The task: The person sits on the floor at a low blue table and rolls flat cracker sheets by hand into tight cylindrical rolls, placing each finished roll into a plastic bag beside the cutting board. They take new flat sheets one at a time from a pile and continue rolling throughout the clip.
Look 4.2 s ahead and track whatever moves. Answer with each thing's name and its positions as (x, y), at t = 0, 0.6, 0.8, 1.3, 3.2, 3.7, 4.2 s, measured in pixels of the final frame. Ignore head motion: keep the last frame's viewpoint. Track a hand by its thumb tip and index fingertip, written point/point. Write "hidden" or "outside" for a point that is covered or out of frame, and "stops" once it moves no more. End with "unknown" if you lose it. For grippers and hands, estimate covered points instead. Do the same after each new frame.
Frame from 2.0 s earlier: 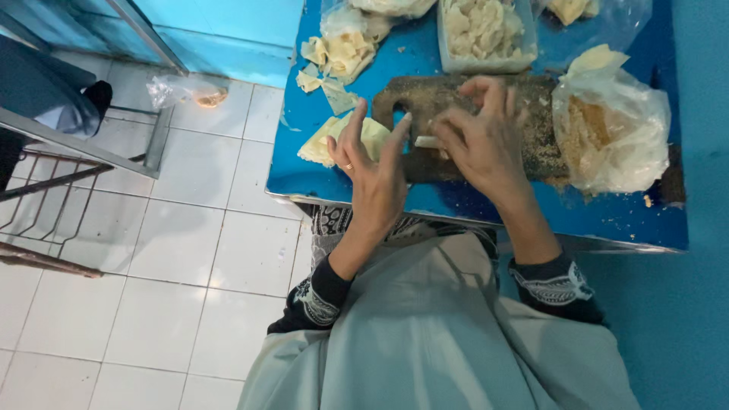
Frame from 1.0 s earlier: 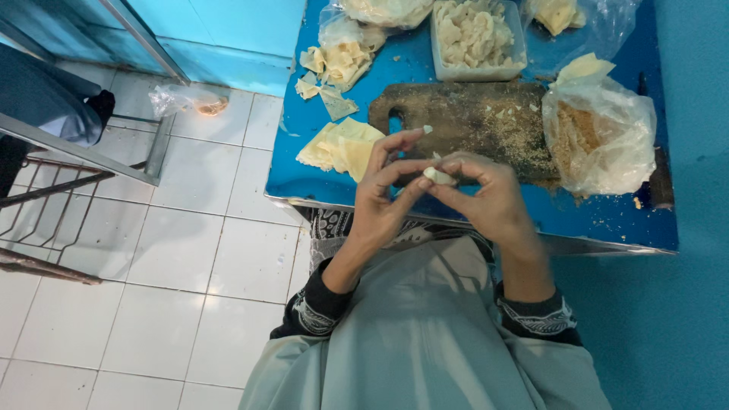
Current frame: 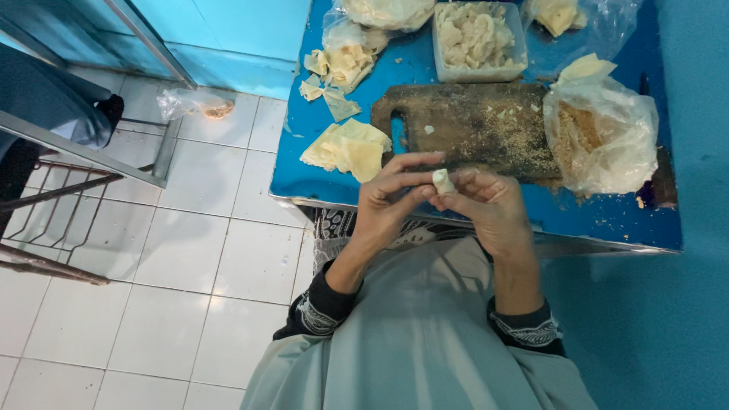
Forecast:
small rolled pastry sheet: (442, 182) (439, 194) (441, 200) (438, 194) hidden hidden hidden
left hand: (430, 193)/(437, 177) (432, 206)/(445, 179) (431, 209)/(427, 170) (434, 193)/(439, 183) (335, 133)/(338, 122) (348, 158)/(340, 142) (339, 165)/(335, 147)
right hand: (445, 198)/(442, 182) (483, 198)/(497, 172) (461, 206)/(464, 183) (457, 187)/(460, 170) unknown

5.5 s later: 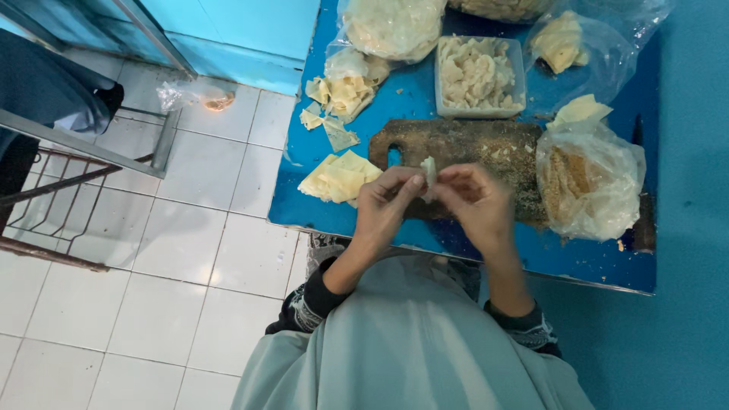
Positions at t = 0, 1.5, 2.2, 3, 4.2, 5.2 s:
thin pale pastry sheet: (428, 179) (439, 190) (443, 184) (446, 187) (437, 188) (438, 187)
left hand: (418, 180)/(426, 178) (427, 193)/(421, 176) (424, 205)/(428, 180) (427, 210)/(430, 184) (412, 203)/(422, 185) (419, 193)/(421, 178)
right hand: (437, 187)/(442, 174) (446, 189)/(453, 151) (469, 116)/(472, 97) (470, 171)/(435, 157) (562, 173)/(562, 156) (458, 183)/(465, 168)

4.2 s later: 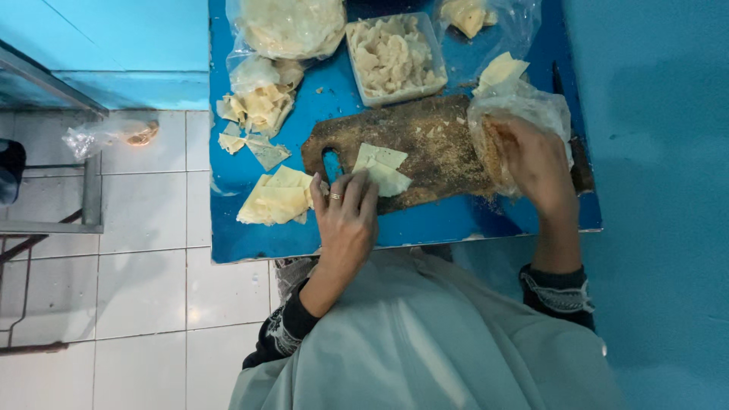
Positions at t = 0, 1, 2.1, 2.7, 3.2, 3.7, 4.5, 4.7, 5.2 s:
thin pale pastry sheet: (387, 180) (388, 179) (392, 180) (388, 181) (382, 174) (383, 173) (381, 168) (376, 164) (385, 166)
left hand: (367, 202)/(372, 181) (370, 190)/(369, 175) (376, 189)/(378, 171) (374, 194)/(372, 184) (375, 180)/(366, 175) (374, 181)/(368, 174) (370, 169)/(362, 163) (366, 167)/(361, 160) (375, 173)/(370, 165)
right hand: (502, 136)/(498, 119) (406, 170)/(409, 154) (413, 176)/(413, 168) (400, 184)/(395, 174) (390, 178)/(397, 169) (393, 178)/(398, 169) (386, 165)/(392, 161) (387, 158)/(393, 153) (391, 167)/(399, 159)

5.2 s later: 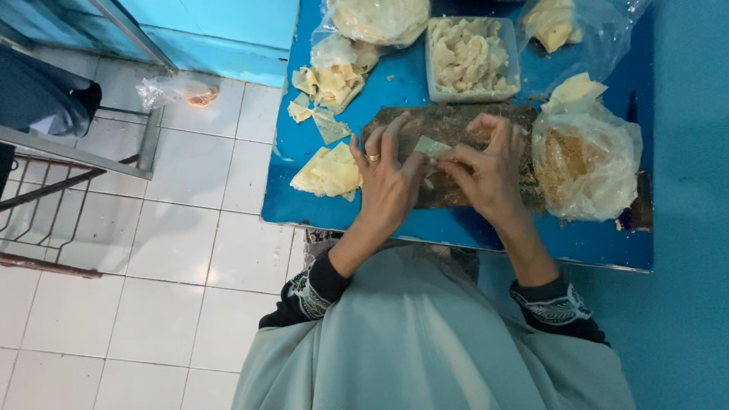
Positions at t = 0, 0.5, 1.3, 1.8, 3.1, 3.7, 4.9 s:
thin pale pastry sheet: (432, 147) (432, 147) (436, 157) (441, 157) (422, 176) (407, 167) (412, 174)
left hand: (422, 167)/(419, 158) (421, 149)/(413, 140) (414, 162)/(408, 156) (411, 160)/(413, 143) (388, 190)/(395, 174) (394, 186)/(394, 179) (402, 183)/(399, 173)
right hand: (438, 165)/(448, 159) (438, 151)/(445, 145) (510, 37)/(513, 21) outside (556, 180)/(563, 171) (416, 187)/(408, 170) (433, 183)/(438, 174)

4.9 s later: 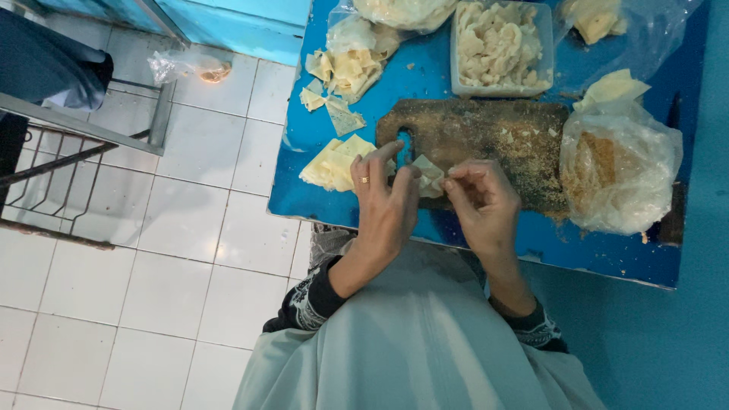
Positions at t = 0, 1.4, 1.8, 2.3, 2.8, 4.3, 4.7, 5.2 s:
thin pale pastry sheet: (427, 178) (422, 172) (433, 185) (435, 183) (436, 176) (438, 162) (435, 175) (437, 178)
left hand: (414, 180)/(413, 170) (406, 188)/(408, 178) (417, 200)/(420, 192) (423, 196)/(417, 189) (427, 181)/(421, 174) (424, 165)/(423, 156) (429, 178)/(426, 168) (426, 179)/(422, 176)
right hand: (447, 181)/(453, 173) (429, 202)/(432, 183) (444, 206)/(447, 199) (440, 203)/(448, 191) (438, 184)/(450, 175) (445, 167)/(448, 159) (444, 187)/(450, 175) (441, 178)/(450, 173)

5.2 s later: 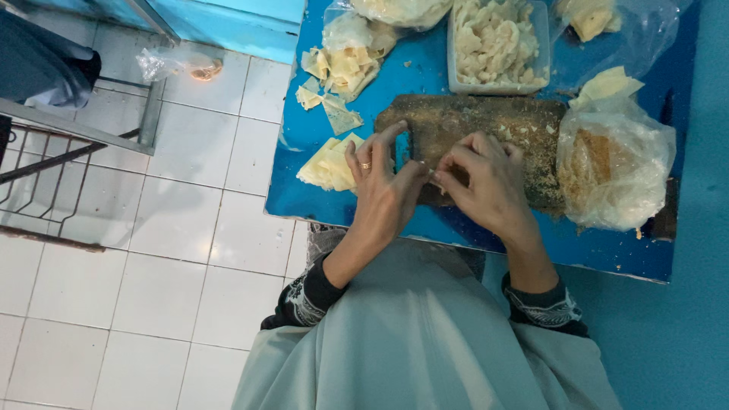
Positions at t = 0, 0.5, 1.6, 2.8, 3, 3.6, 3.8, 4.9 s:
left hand: (424, 177)/(420, 174) (421, 179)/(426, 167) (420, 174)/(420, 157) (420, 171)/(417, 168) (420, 176)/(416, 170) (424, 173)/(417, 165) (428, 179)/(424, 170) (399, 174)/(396, 154)

